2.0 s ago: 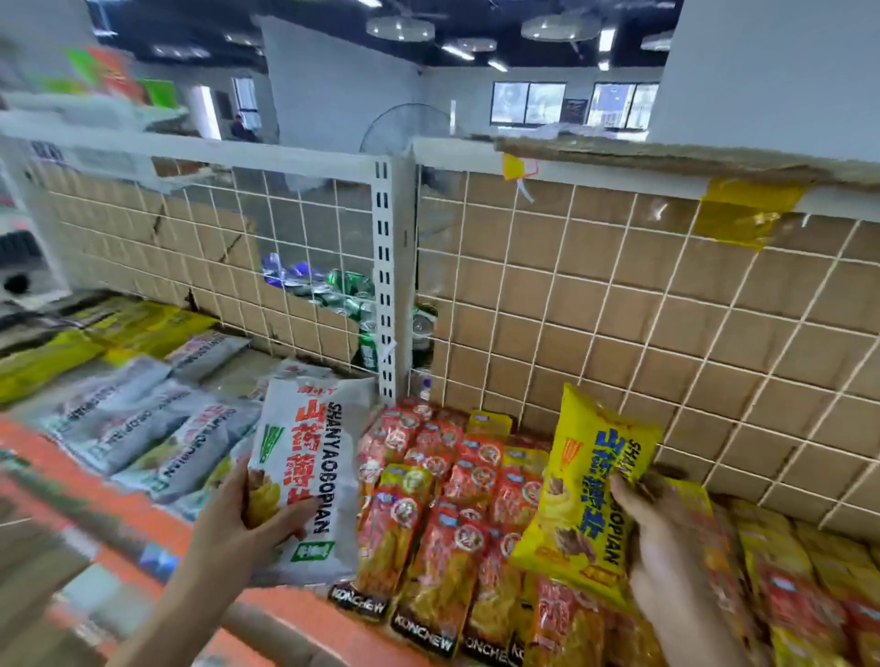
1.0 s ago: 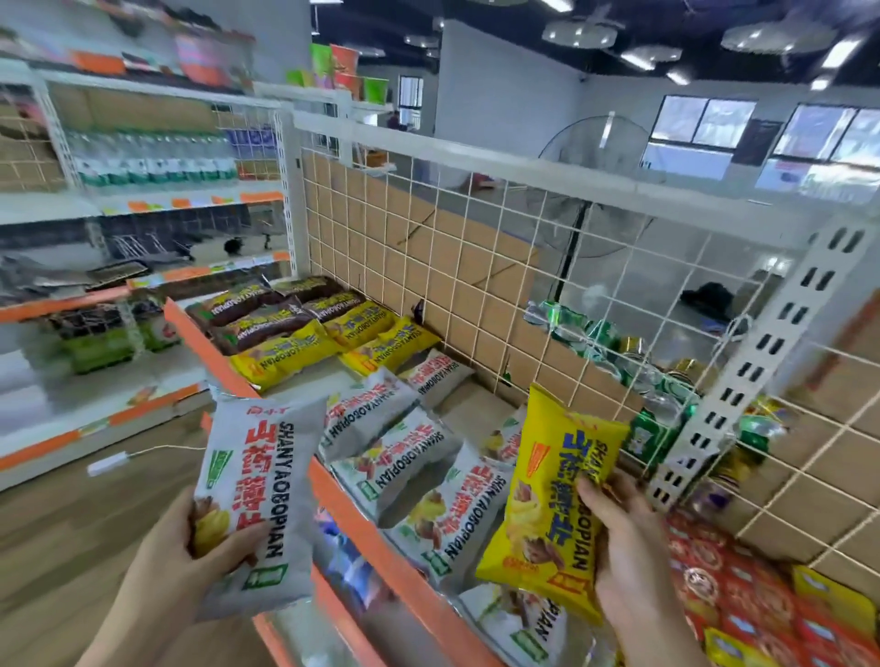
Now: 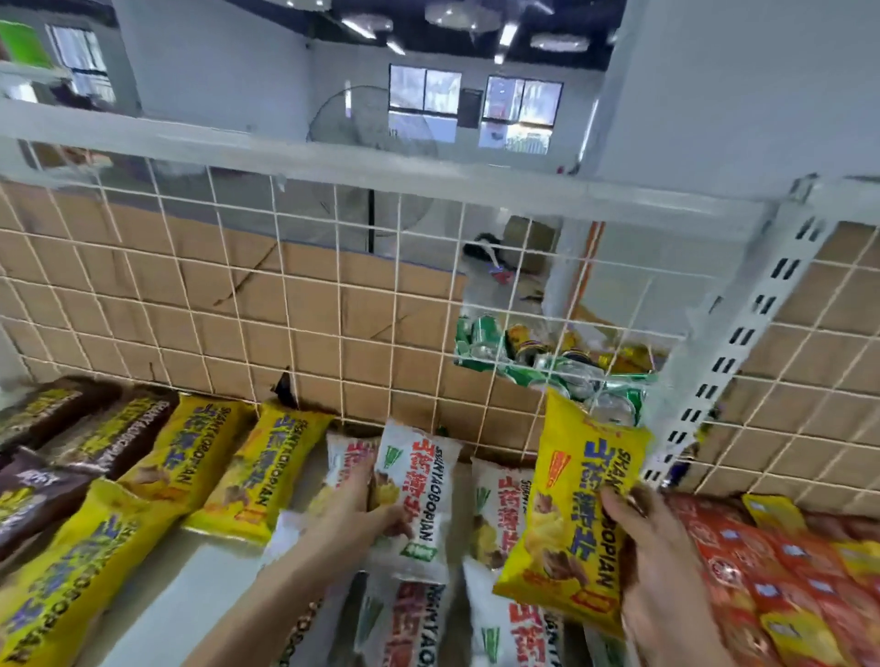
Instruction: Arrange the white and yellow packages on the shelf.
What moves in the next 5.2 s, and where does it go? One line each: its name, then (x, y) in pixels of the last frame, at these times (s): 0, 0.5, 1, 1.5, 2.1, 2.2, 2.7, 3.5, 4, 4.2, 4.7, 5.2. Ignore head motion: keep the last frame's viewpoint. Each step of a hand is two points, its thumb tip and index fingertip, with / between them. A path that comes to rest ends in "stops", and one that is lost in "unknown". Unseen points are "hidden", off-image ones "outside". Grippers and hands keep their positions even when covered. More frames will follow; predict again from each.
white snack bag: (413, 502) (427, 498) (430, 487) stops
yellow snack bag: (575, 513) (578, 546) (539, 559) (389, 601) (204, 552) (205, 563) (187, 594) (207, 573) stops
left hand: (421, 500)/(403, 455) (424, 495)/(418, 444) (285, 533)/(285, 480) outside outside outside outside outside outside outside (38, 435)/(69, 388) (45, 442)/(67, 384)
right hand: (593, 484)/(599, 470) (597, 520)/(599, 492) (559, 525)/(565, 514) (398, 565)/(405, 532) (188, 515)/(224, 495) (194, 524)/(232, 500) (199, 555)/(241, 489) (78, 529)/(169, 458) (19, 488)/(118, 430) outside/(99, 410) (88, 432)/(131, 392) (66, 435)/(122, 392)

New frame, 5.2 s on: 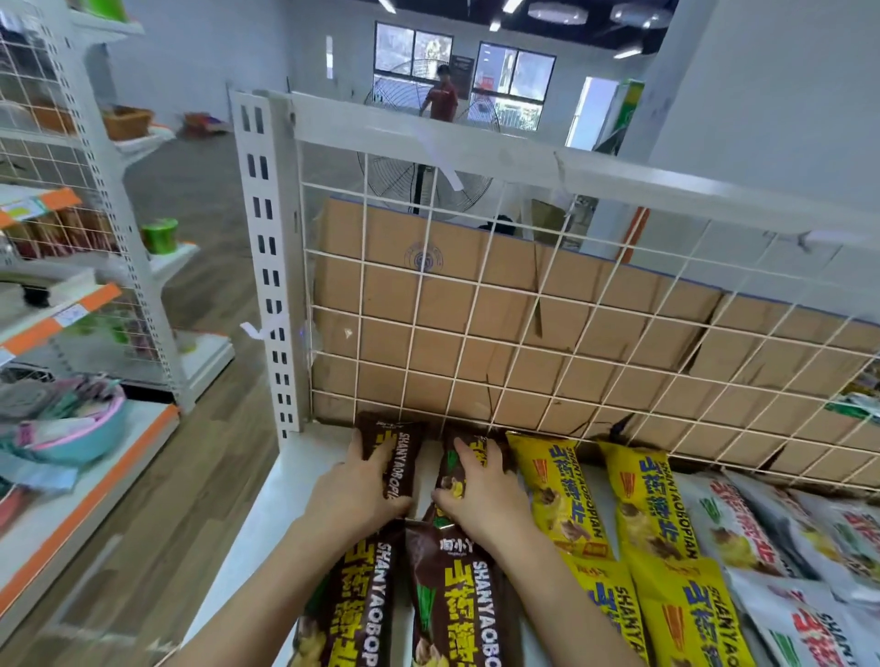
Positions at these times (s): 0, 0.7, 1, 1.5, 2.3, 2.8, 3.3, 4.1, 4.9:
brown snack bag: (467, 468) (451, 467) (451, 465) (448, 468) (458, 475) stops
brown snack bag: (351, 605) (351, 605) (351, 605) (351, 605) (351, 628) (355, 635) (352, 634) (336, 639) (336, 639)
brown snack bag: (461, 602) (461, 602) (461, 602) (461, 602) (461, 602) (461, 602) (461, 602) (463, 638) (452, 626)
left hand: (416, 493)/(395, 425) (408, 467)/(397, 419) (409, 456)/(406, 416) (414, 457)/(394, 413) (402, 642)/(334, 520) outside/(345, 558) outside/(330, 543) outside/(472, 581) outside/(460, 604)
right hand: (434, 485)/(454, 432) (427, 471)/(440, 423) (414, 480)/(440, 422) (420, 475)/(449, 421) (367, 512)/(370, 512) (366, 509)/(372, 520) (396, 489)/(398, 493) (464, 518)/(478, 532) (466, 511)/(493, 542)

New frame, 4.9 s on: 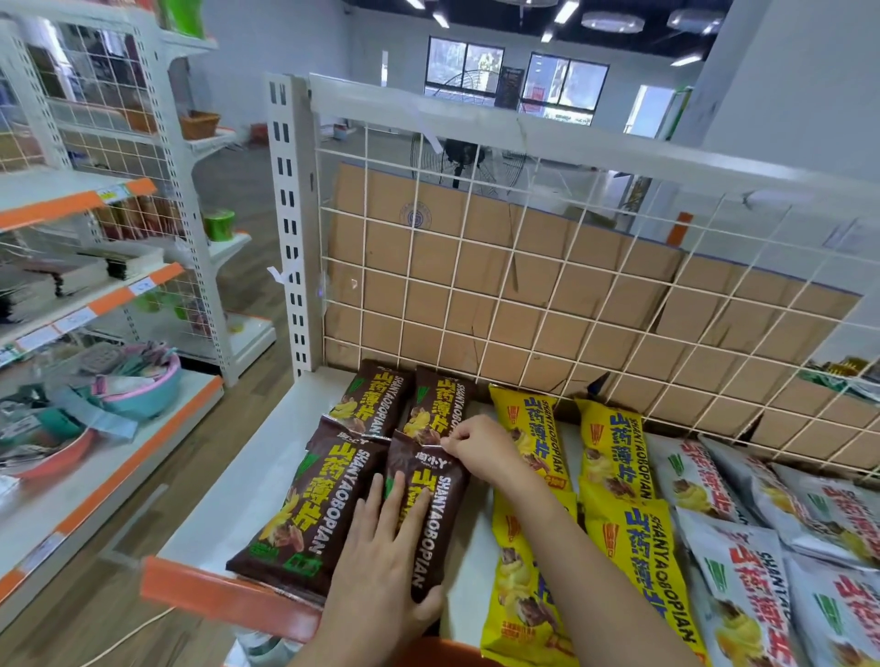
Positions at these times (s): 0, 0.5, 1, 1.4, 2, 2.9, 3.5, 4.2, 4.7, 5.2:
brown snack bag: (316, 506) (316, 503) (330, 493) (328, 493) (327, 498) (327, 490) stops
brown snack bag: (417, 523) (414, 534) (417, 535) (416, 530) (412, 535) (417, 502) stops
left hand: (440, 606)/(425, 507) (354, 523)/(344, 468) (363, 527)/(349, 455) (343, 590)/(367, 489) (341, 590)/(361, 528) (378, 428)/(363, 392) (412, 411)/(408, 370) (559, 437)/(537, 389) (553, 461)/(537, 392) (553, 466)/(545, 400)
right hand: (441, 438)/(459, 459) (419, 442)/(428, 421) (394, 467)/(415, 423) (377, 480)/(411, 424) (374, 491)/(409, 426) (409, 427)/(437, 385) (493, 424)/(511, 395) (582, 429)/(604, 392) (570, 452)/(593, 406) (571, 453)/(592, 408)

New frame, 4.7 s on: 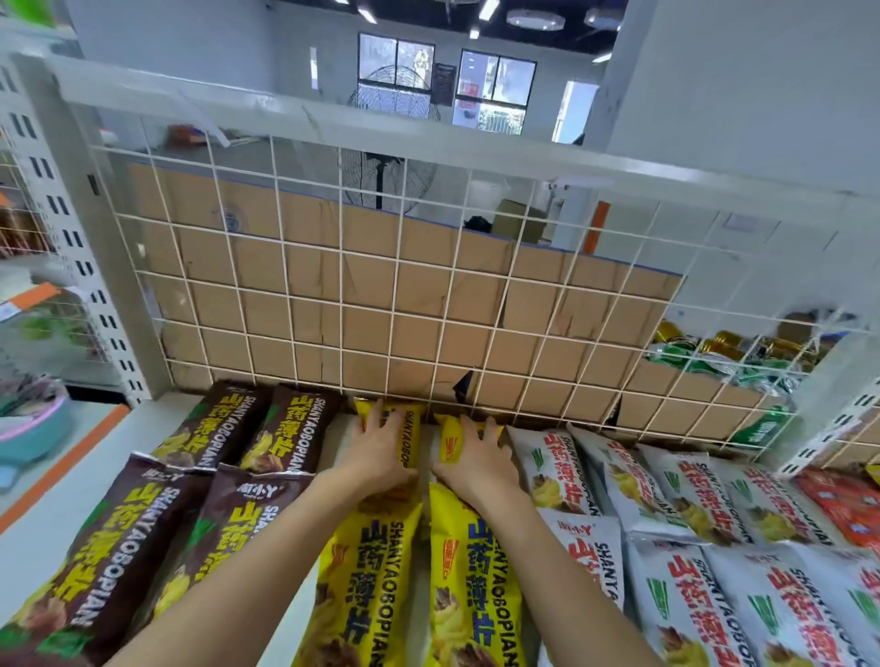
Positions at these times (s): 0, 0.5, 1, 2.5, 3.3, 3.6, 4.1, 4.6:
yellow snack bag: (360, 589) (360, 589) (360, 589) (360, 589) (360, 589) (360, 589) (352, 612) (364, 599)
left hand: (417, 469)/(403, 398) (415, 476)/(410, 406) (421, 452)/(409, 395) (463, 436)/(452, 402) (419, 436)/(413, 394) (409, 435)/(401, 391) (382, 587)/(386, 478) outside/(394, 561)
right hand: (432, 459)/(461, 406) (433, 460)/(460, 409) (434, 440)/(461, 403) (446, 462)/(481, 407) (437, 455)/(469, 408) (443, 450)/(478, 404) (402, 499)/(400, 470) (373, 494)/(389, 500)

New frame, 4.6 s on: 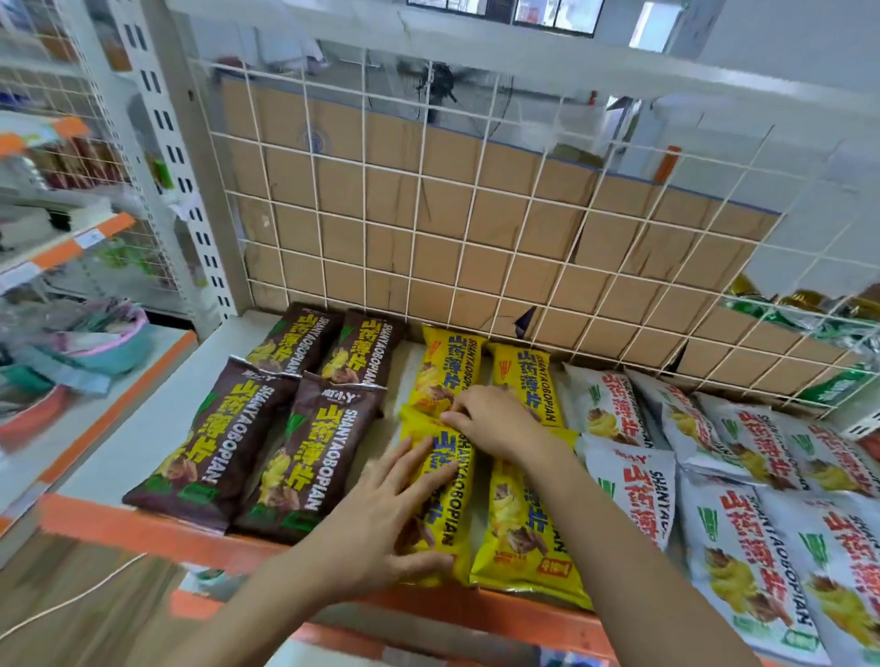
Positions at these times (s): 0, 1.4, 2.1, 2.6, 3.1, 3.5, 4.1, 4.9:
yellow snack bag: (529, 520) (529, 520) (533, 506) (531, 508) (530, 506) (523, 501) (514, 507) (520, 508)
yellow snack bag: (430, 495) (426, 484) (415, 478) (415, 478) (415, 478) (415, 478) (421, 484) (424, 488)
left hand: (459, 561)/(465, 462) (470, 503)/(463, 439) (531, 520)/(531, 473) (575, 583)/(576, 510) (577, 582)/(575, 511) (572, 594)/(577, 535) (456, 435)/(428, 380) (447, 409)/(413, 363)
right hand: (439, 410)/(451, 418) (438, 395)/(443, 405) (535, 408)/(537, 411) (522, 419)/(538, 431) (520, 422)/(521, 428) (515, 406)/(520, 416) (505, 418)/(538, 373) (493, 415)/(533, 376)

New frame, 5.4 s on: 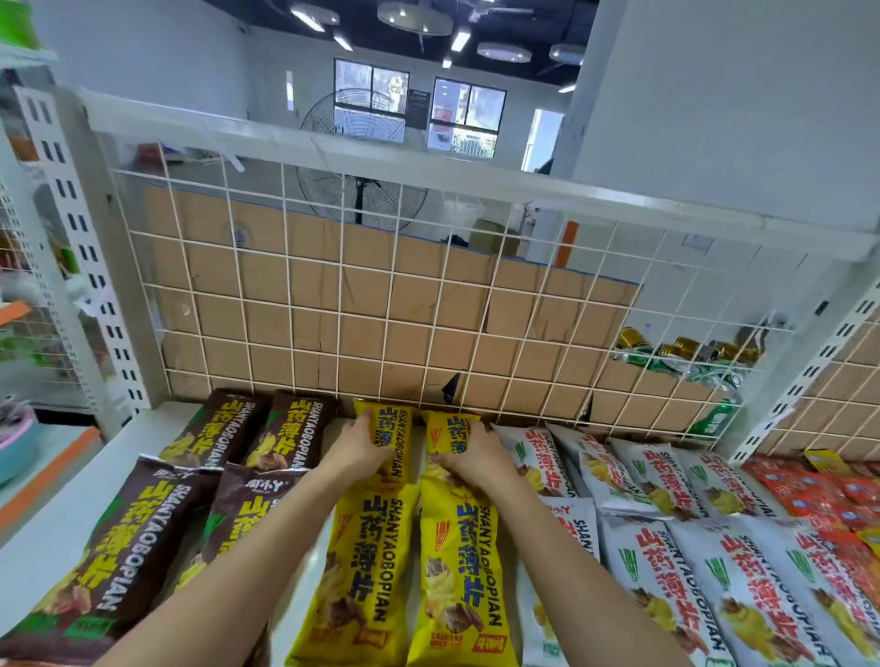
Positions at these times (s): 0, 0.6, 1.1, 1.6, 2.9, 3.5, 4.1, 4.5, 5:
white snack bag: (602, 470) (602, 470) (602, 470) (602, 470) (605, 475) (599, 473) (637, 432) (632, 427) (596, 459)
yellow snack bag: (461, 571) (461, 571) (467, 574) (467, 581) (487, 557) stops
yellow snack bag: (360, 575) (360, 575) (363, 574) (361, 578) (404, 554) stops
left hand: (393, 448)/(366, 403) (396, 445)/(369, 403) (423, 499)/(415, 470) (423, 497)/(403, 476) (575, 471)/(544, 430) (573, 474)/(553, 437) (637, 525)/(595, 507) (639, 514)/(624, 502) (628, 502)/(629, 496)
right hand: (429, 455)/(465, 425) (430, 452)/(469, 426) (427, 483)/(443, 461) (424, 495)/(436, 470) (586, 463)/(586, 435) (582, 472)/(593, 437) (630, 442)/(653, 404) (621, 432)/(633, 423) (599, 479)/(610, 453)

